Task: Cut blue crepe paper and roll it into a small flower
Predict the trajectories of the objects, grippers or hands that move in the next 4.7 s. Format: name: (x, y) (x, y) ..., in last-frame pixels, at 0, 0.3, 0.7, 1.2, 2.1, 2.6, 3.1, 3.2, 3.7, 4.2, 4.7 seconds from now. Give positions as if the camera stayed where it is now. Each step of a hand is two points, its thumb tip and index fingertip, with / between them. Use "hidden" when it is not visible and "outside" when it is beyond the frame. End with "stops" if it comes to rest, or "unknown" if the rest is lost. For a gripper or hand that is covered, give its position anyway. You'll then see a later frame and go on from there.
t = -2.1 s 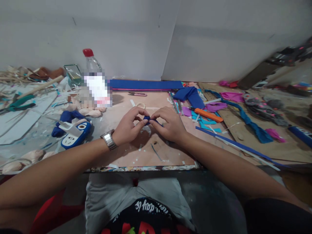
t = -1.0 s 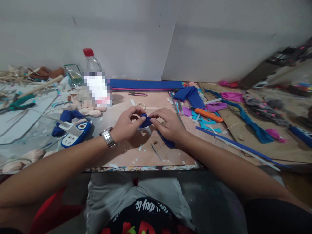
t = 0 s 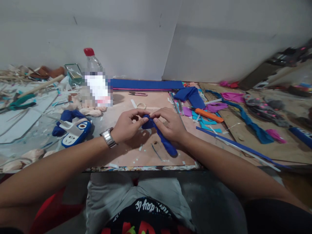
left hand: (149, 119)/(150, 115) (149, 119)/(150, 115) (149, 120)/(150, 116) (149, 119)/(148, 116) (149, 120)/(150, 116) (149, 120)/(150, 117) (149, 119)/(150, 116) (149, 119)/(149, 115) (150, 120)/(151, 115) (149, 123)/(153, 107) (150, 123)/(150, 107)
right hand: (153, 120)/(151, 120) (150, 123)/(151, 121) (152, 121)/(152, 122) (151, 120)/(152, 121) (149, 122)/(151, 121) (150, 121)/(151, 121) (150, 123)/(151, 120) (150, 123)/(150, 120) (150, 121)/(151, 122) (148, 123)/(143, 117) (151, 121)/(146, 117)

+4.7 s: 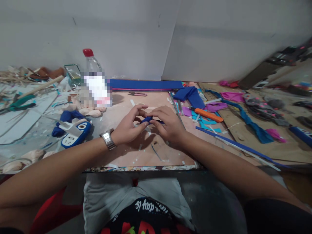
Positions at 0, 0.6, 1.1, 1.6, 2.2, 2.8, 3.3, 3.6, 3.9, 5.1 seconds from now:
left hand: (149, 123)/(149, 107) (151, 120)/(150, 118) (148, 115)/(148, 115) (150, 118)/(151, 116) (149, 116)/(151, 115) (151, 118)/(155, 121) (150, 117)/(148, 116) (151, 117)/(143, 120) (150, 117)/(146, 118) (149, 119)/(147, 113)
right hand: (150, 121)/(145, 117) (148, 123)/(148, 115) (150, 120)/(153, 119) (150, 120)/(153, 120) (151, 119)/(151, 118) (150, 121)/(148, 115) (153, 118)/(151, 113) (155, 116)/(155, 111) (155, 116)/(155, 110) (149, 121)/(147, 115)

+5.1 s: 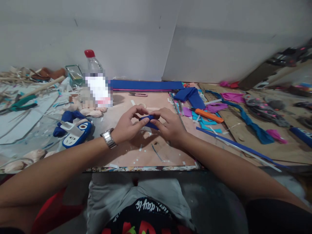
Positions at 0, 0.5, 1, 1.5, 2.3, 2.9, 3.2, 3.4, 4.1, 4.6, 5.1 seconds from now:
right hand: (150, 121)/(148, 116) (150, 122)/(149, 116) (151, 120)/(153, 121) (151, 120)/(153, 120) (151, 119)/(153, 119) (150, 122)/(153, 118) (151, 120)/(152, 119) (150, 121)/(151, 119) (151, 121)/(153, 120) (152, 122)/(152, 119) (152, 120)/(153, 116)

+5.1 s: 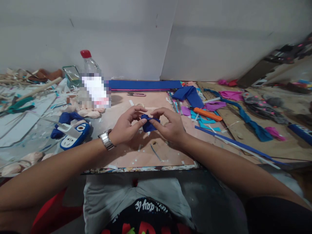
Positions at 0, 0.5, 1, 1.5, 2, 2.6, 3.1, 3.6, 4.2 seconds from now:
left hand: (147, 120)/(147, 112) (148, 121)/(149, 110) (148, 122)/(150, 111) (149, 126)/(154, 110) (149, 128)/(152, 106) (146, 126)/(150, 111) (147, 118)/(147, 116) (144, 117)/(145, 115) (147, 119)/(146, 112)
right hand: (150, 120)/(150, 116) (149, 122)/(150, 118) (149, 122)/(148, 121) (147, 122)/(149, 120) (147, 125)/(144, 121) (148, 120)/(149, 117) (147, 124)/(146, 115) (147, 122)/(149, 122) (146, 124)/(143, 116)

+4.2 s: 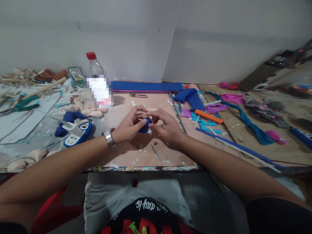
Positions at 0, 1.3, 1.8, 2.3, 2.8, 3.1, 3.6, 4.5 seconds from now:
blue crepe paper strip (flower roll): (146, 125) (148, 120) (148, 122) (148, 120) (149, 119) (145, 111) (144, 112) (138, 107)
left hand: (149, 120)/(148, 113) (150, 124)/(150, 126) (153, 128)/(154, 132) (154, 126)/(151, 132) (150, 124)/(150, 129) (145, 117)/(144, 124) (144, 117)/(146, 125) (139, 109)/(138, 118)
right hand: (148, 125)/(145, 116) (149, 122)/(149, 116) (149, 123)/(147, 118) (147, 126)/(145, 121) (147, 122)/(147, 122) (140, 117)/(142, 118) (141, 116)/(142, 117) (143, 112)/(143, 107)

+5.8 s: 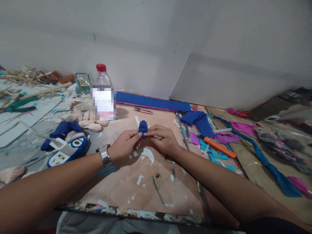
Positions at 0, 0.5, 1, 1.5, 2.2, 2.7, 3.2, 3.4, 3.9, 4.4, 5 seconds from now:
blue crepe paper strip (flower roll): (143, 128) (144, 128) (143, 128) (143, 128) (143, 133) (149, 132) (150, 133) (151, 133) (149, 138) (146, 138) (148, 142)
left hand: (144, 132)/(141, 143) (144, 133)/(139, 144) (144, 135)/(142, 141) (144, 134)/(143, 141) (145, 140)/(142, 146) (144, 139)/(141, 144) (143, 139)/(142, 144) (143, 137)/(142, 142) (142, 138)/(141, 142) (144, 136)/(142, 141) (145, 136)/(143, 142)
right hand: (147, 136)/(142, 134) (146, 136)/(143, 136) (145, 141)/(142, 136) (145, 137)/(144, 137) (146, 139)/(149, 134) (146, 138)/(145, 127) (144, 139)/(145, 135) (144, 138)/(144, 127) (143, 140)/(143, 138) (144, 137)/(145, 136) (146, 136)/(145, 136)

